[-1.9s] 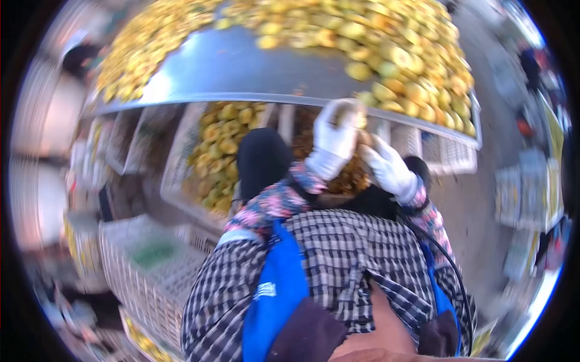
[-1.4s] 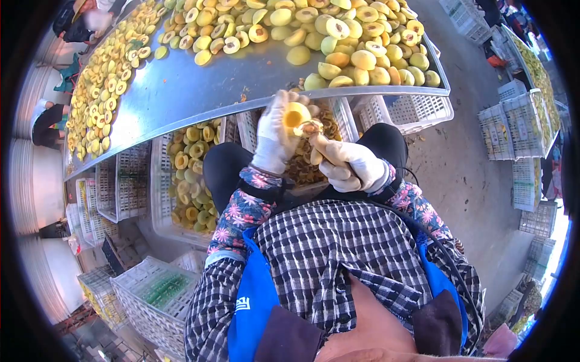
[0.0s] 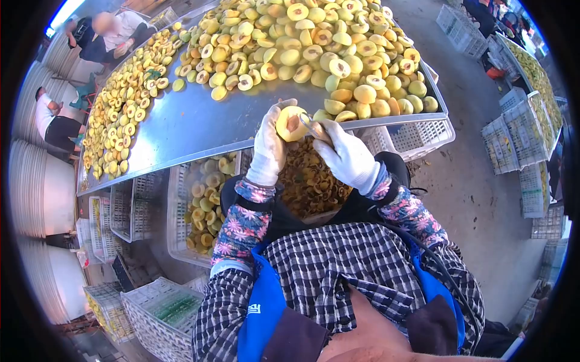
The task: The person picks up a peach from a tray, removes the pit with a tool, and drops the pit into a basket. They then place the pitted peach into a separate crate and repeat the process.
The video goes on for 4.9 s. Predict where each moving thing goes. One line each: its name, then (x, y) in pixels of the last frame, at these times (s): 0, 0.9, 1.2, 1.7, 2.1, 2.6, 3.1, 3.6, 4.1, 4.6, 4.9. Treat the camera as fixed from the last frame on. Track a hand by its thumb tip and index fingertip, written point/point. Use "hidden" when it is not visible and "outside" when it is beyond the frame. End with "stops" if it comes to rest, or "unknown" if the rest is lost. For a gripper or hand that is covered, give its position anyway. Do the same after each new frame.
wooden-handled pitting tool: (317, 129) (322, 143) (319, 157) (318, 166) (315, 178) (322, 192) (329, 178) (307, 137) (302, 149) (313, 143) (318, 145)
yellow peach half: (292, 123) (296, 133) (308, 143) (313, 149) (274, 147) hidden hidden hidden hidden hidden hidden
yellow peach half: hidden hidden hidden hidden hidden hidden (303, 96) (286, 132) (287, 144) (297, 139) (302, 137)
left hand: (273, 106)/(293, 104) (294, 125)/(301, 119) (309, 128)/(316, 132) (304, 135)/(316, 138) (260, 134)/(268, 130) (310, 118)/(299, 102) (299, 95)/(299, 83) (252, 123)/(271, 101) (254, 123)/(286, 124) (286, 144)/(285, 124) (291, 140)/(296, 124)
right hand: (319, 145)/(324, 123) (325, 159)/(320, 144) (322, 168)/(315, 155) (326, 165)/(327, 178) (324, 184)/(318, 190) (331, 203)/(324, 189) (336, 192)/(327, 174) (309, 151)/(312, 133) (310, 161)/(313, 146) (312, 158)/(317, 143) (319, 157)/(324, 145)

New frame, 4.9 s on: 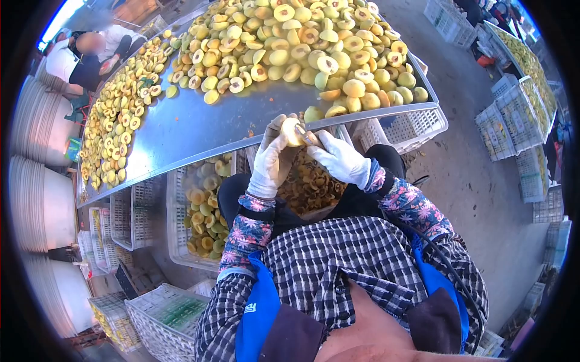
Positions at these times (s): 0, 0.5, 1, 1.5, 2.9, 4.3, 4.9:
wooden-handled pitting tool: (310, 138) (306, 146) (305, 145) (308, 151) (304, 148) (301, 163) (309, 166)
yellow peach half: (293, 131) (290, 140) (286, 138) (293, 144) (292, 143) (288, 155) (295, 148)
left hand: (282, 135)/(287, 119) (268, 128)/(289, 121) (267, 126)/(285, 119) (284, 131)/(293, 126) (275, 128)/(291, 126) (279, 138)/(284, 141) (297, 143)/(297, 134)
right hand: (312, 151)/(316, 138) (311, 158)/(316, 146) (306, 160)/(312, 147) (312, 163)/(314, 151) (308, 162)/(313, 151) (306, 178)/(307, 158) (307, 167)/(309, 178)

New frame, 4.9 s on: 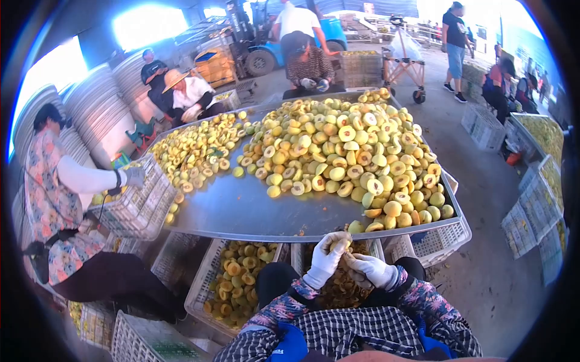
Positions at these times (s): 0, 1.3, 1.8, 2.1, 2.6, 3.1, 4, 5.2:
wooden-handled pitting tool: (349, 259) (355, 263) (351, 261) (358, 262) (353, 282) (357, 278) (354, 239) (348, 250)
yellow peach half: (341, 244) (355, 254) (350, 252) (302, 245) hidden hidden hidden hidden
greenish peach half: (356, 227) (356, 227) (356, 227) (356, 227) (356, 227) (359, 220) (331, 229) (345, 239)
left hand: (343, 241)/(344, 234) (354, 246)/(357, 247) (338, 236)/(346, 237) (289, 232)/(299, 232) (266, 238)/(260, 230) (361, 229)/(360, 216) (320, 214)/(335, 211) (339, 222)/(348, 228)
right hand: (347, 259)/(347, 268) (354, 269)/(348, 270) (355, 266)/(347, 274) (359, 265)/(356, 271) (360, 290)/(355, 278) (366, 290)/(353, 272) (353, 250)/(358, 237) (348, 255)/(341, 258)

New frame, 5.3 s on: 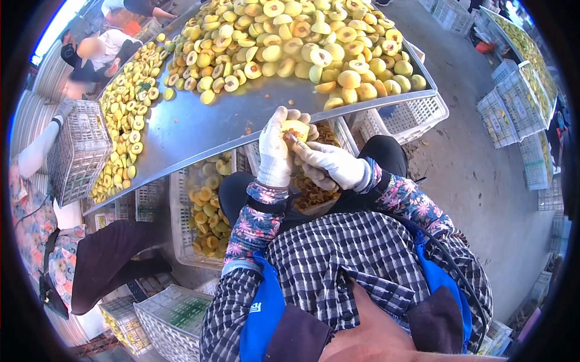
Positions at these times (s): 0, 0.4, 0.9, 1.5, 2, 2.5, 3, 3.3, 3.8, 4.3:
wooden-handled pitting tool: (300, 146) (311, 164) (326, 169) (327, 106) (317, 125) (303, 149) (302, 146) (301, 146) (308, 151) (306, 152)
greenish peach half: (295, 131) (262, 137) hidden hidden hidden hidden hidden hidden hidden hidden
orange-yellow peach half: (324, 88) (324, 88) (327, 86) (304, 125) (286, 136) (287, 140) (286, 138) (285, 137) (295, 142) (301, 137)
left hand: (280, 111)/(295, 116) (254, 124)/(261, 124) (318, 97)/(318, 80) (302, 146)/(299, 116) (270, 133)/(286, 117) (258, 122)/(287, 118) (255, 125)/(278, 120) (258, 132)/(276, 123) (278, 121)/(294, 123) (282, 118)/(297, 120)
right hand: (303, 149)/(295, 159) (321, 163)/(317, 178) (326, 185)/(325, 170) (324, 120)/(318, 117) (313, 141)/(317, 131) (305, 161)/(310, 142) (304, 159)/(310, 144) (300, 158)/(309, 149) (308, 165)/(310, 158) (315, 148)/(314, 171)

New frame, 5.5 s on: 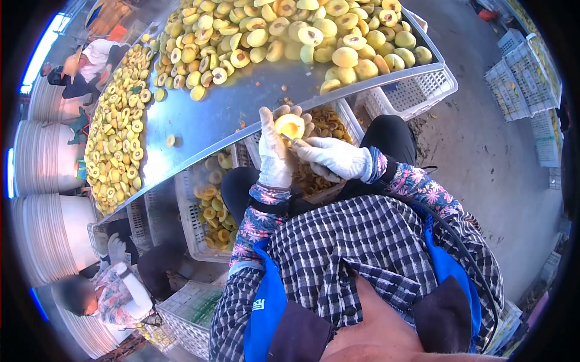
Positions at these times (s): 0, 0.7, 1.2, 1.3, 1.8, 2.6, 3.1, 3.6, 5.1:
wooden-handled pitting tool: (299, 146) (328, 168) (323, 172) (325, 171) (290, 117) (289, 141) (293, 142) (295, 151) (315, 166)
pale yellow peach half: hidden hidden (308, 35) (310, 35) (257, 109) (271, 132) (277, 133) (284, 137) hidden
left hand: (259, 110)/(286, 110) (219, 155)/(212, 147) (312, 35)/(295, 33) (313, 35)/(297, 30) (226, 100)/(248, 85) (245, 105)/(271, 110) (254, 107)/(281, 112) (270, 106)/(287, 122) (334, 45)/(330, 43)
right hand: (300, 147)/(303, 160) (332, 178)/(328, 163) (330, 185)/(323, 167) (330, 184)/(324, 167) (297, 135)/(300, 116) (293, 156)/(296, 137) (297, 151)/(297, 160) (299, 149)/(298, 172) (328, 177)/(307, 163)

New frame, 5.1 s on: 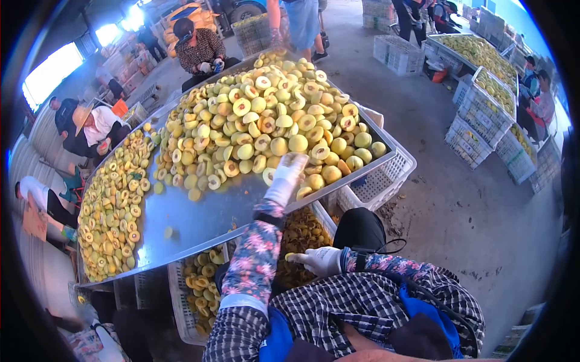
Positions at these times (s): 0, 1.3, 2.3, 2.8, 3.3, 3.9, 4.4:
wooden-handled pitting tool: (297, 258) (278, 224) (282, 228) (283, 232) (280, 236) (308, 258) (304, 262)
yellow peach half: (295, 159) (266, 215) (271, 222) (275, 226) (274, 227) hidden hidden
left hand: (305, 160)/(303, 157) (247, 207)/(265, 202) (256, 207)/(267, 207) (263, 211)/(276, 212) (255, 212)/(270, 215) (201, 248)/(192, 243) (299, 176)/(287, 167)
right hand: (309, 266)/(291, 256) (282, 238)/(285, 223) (286, 240)/(292, 230) (287, 242)/(289, 233) (287, 234)/(287, 251) (313, 266)/(304, 254) (312, 272)/(301, 260)

